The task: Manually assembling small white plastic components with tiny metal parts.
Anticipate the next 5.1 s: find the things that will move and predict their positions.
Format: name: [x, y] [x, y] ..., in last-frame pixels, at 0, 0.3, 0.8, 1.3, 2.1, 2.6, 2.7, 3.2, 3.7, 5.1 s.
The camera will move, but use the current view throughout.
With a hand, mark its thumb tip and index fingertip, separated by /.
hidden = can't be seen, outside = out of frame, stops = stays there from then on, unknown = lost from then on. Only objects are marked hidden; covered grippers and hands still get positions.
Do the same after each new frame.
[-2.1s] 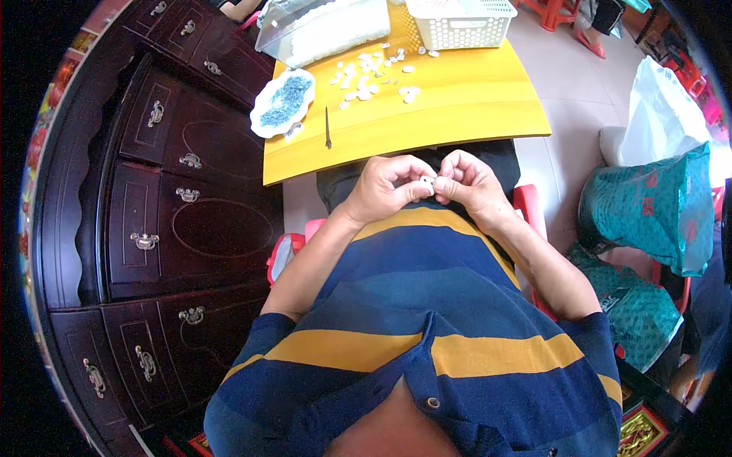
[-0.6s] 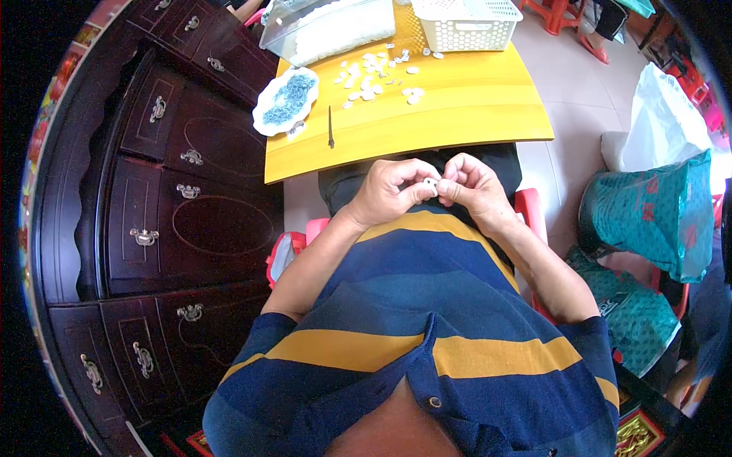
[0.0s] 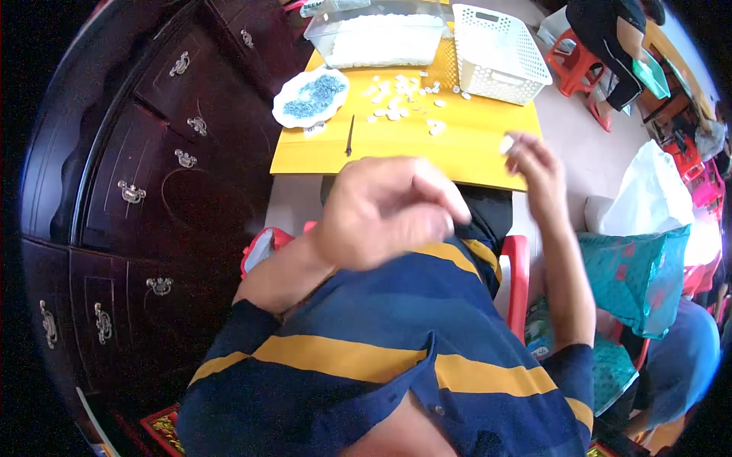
small white plastic assembly: [506, 144] [516, 27] hidden hidden hidden hidden hidden hidden hidden hidden
small white plastic shell: hidden hidden hidden hidden hidden hidden hidden hidden [375, 126] [405, 164]
left hand: [443, 221]/[450, 217] outside outside [379, 334]/[374, 329] [376, 119]/[374, 115] [384, 128]/[384, 125] [387, 136]/[386, 135] [385, 146]/[386, 141] [359, 150]/[359, 149] [393, 162]/[395, 163]
right hand: [513, 148]/[505, 136] [519, 34]/[521, 26] [427, 99]/[424, 93] [403, 120]/[406, 117] [401, 120]/[410, 118] [403, 132]/[412, 128] [402, 135]/[410, 131] [391, 142]/[389, 152] [377, 128]/[376, 127] [410, 164]/[408, 162]

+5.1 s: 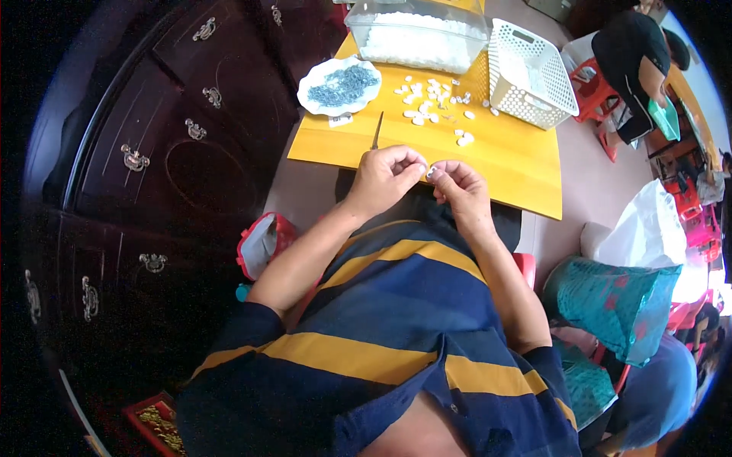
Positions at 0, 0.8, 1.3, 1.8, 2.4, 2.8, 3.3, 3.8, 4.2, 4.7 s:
small white plastic shell: [431, 171] [427, 177] [427, 179] [441, 170] [451, 167] [461, 163] [456, 163] [456, 164] [447, 168] [445, 170]
small white plastic cover: hidden hidden hidden hidden [416, 128] [429, 139] [434, 150] [433, 154] [430, 152] [434, 159]
left hand: [421, 168]/[422, 169] [421, 175]/[422, 175] [420, 181]/[420, 180] [403, 141]/[406, 128] [418, 132]/[414, 130] [431, 144]/[430, 147] [432, 151]/[435, 149] [431, 157]/[434, 153] [429, 155]/[433, 151] [435, 165]/[441, 154]
right hand: [436, 172]/[433, 170] [431, 180]/[429, 178] [430, 184]/[431, 183] [443, 171]/[442, 169] [456, 166]/[452, 164] [465, 164]/[462, 161] [462, 163]/[459, 161] [461, 164]/[458, 162] [452, 169]/[448, 166] [449, 169]/[447, 169]

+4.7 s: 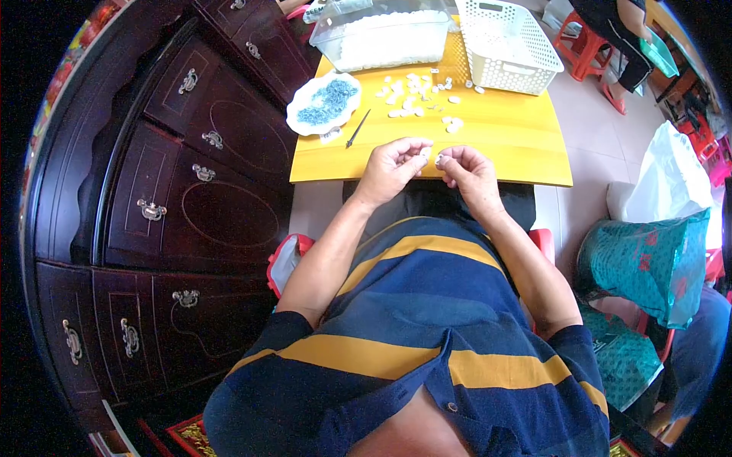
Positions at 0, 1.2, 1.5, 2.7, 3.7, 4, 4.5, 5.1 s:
right hand: [442, 159]/[441, 159] [442, 163]/[438, 163] [439, 163]/[435, 167] stops

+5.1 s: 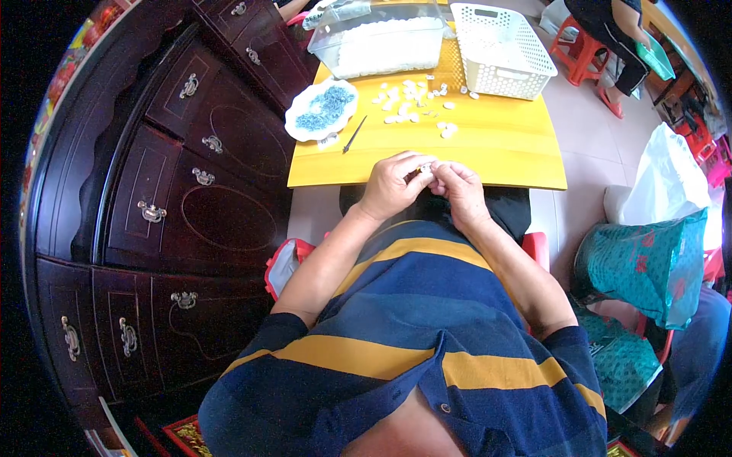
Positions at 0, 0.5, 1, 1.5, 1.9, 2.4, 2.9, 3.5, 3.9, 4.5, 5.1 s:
small white plastic shell: [426, 168] [428, 161] [451, 17] hidden hidden hidden hidden hidden hidden hidden hidden
small white plastic cover: [424, 168] [428, 161] [451, 17] hidden hidden hidden hidden hidden hidden hidden hidden
small white plastic shell: hidden hidden hidden hidden [439, 130] [442, 157] [445, 156] [444, 157] [443, 158] [444, 158] [475, 132]
left hand: [431, 171]/[432, 162] [426, 158]/[425, 158] [454, 36]/[457, 22] [436, 123]/[436, 121] [440, 132]/[436, 130] [438, 158]/[443, 153] [424, 124]/[427, 116] [426, 129]/[429, 118] [421, 137]/[426, 128] [417, 134]/[415, 134] [430, 150]/[428, 148]
right hand: [436, 166]/[432, 176] [434, 164]/[428, 170] [431, 165]/[426, 173] [432, 166]/[426, 174] [435, 163]/[429, 170] [449, 153]/[442, 158] [449, 155]/[446, 149] [448, 154]/[446, 150] [448, 155]/[445, 151] [448, 154]/[446, 151] [482, 135]/[478, 130]

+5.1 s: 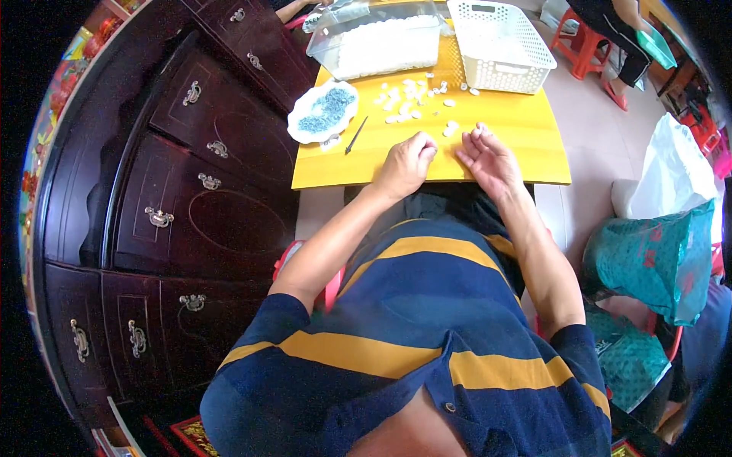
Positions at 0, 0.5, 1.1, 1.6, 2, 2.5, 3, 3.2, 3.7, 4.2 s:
small white plastic shell: [477, 129] [488, 125] [452, 146] [459, 144] [464, 147] [455, 152] [445, 168] [446, 166] [453, 160] [456, 152]
left hand: [432, 148]/[430, 147] [427, 145]/[430, 145] [443, 145]/[443, 130] [450, 143]/[454, 129] [456, 142]/[458, 142] [424, 149]/[426, 148] [438, 165]/[442, 162] [436, 163]/[435, 162] [412, 137]/[409, 138] [395, 143]/[401, 140]
right hand: [484, 132]/[480, 127] [492, 131]/[487, 123] [453, 147]/[443, 148] [462, 146]/[451, 145] [464, 146]/[463, 152] [458, 149]/[457, 157] [445, 165]/[446, 174] [444, 162]/[446, 172] [452, 153]/[451, 159] [457, 150]/[455, 153]

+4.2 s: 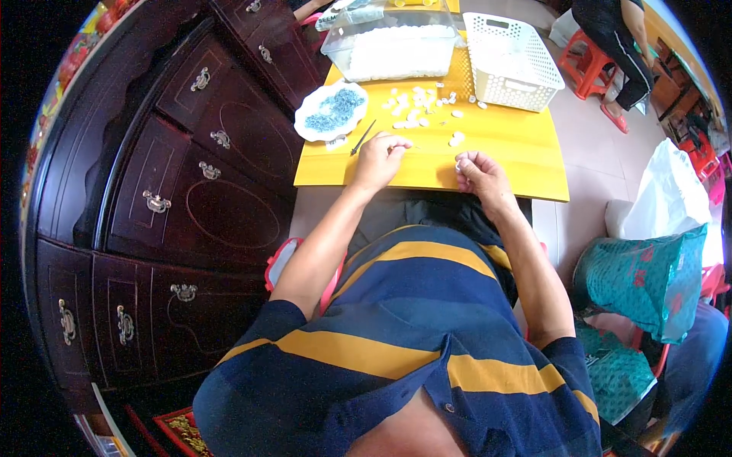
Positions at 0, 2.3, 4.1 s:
small white plastic shell: [460, 162] [442, 168] [443, 170]
small white plastic cover: [408, 145] [433, 156] hidden
left hand: [400, 149]/[406, 146] [434, 158]/[431, 149] unknown
right hand: [461, 160]/[458, 163] [447, 167]/[446, 161] [446, 168]/[449, 164]

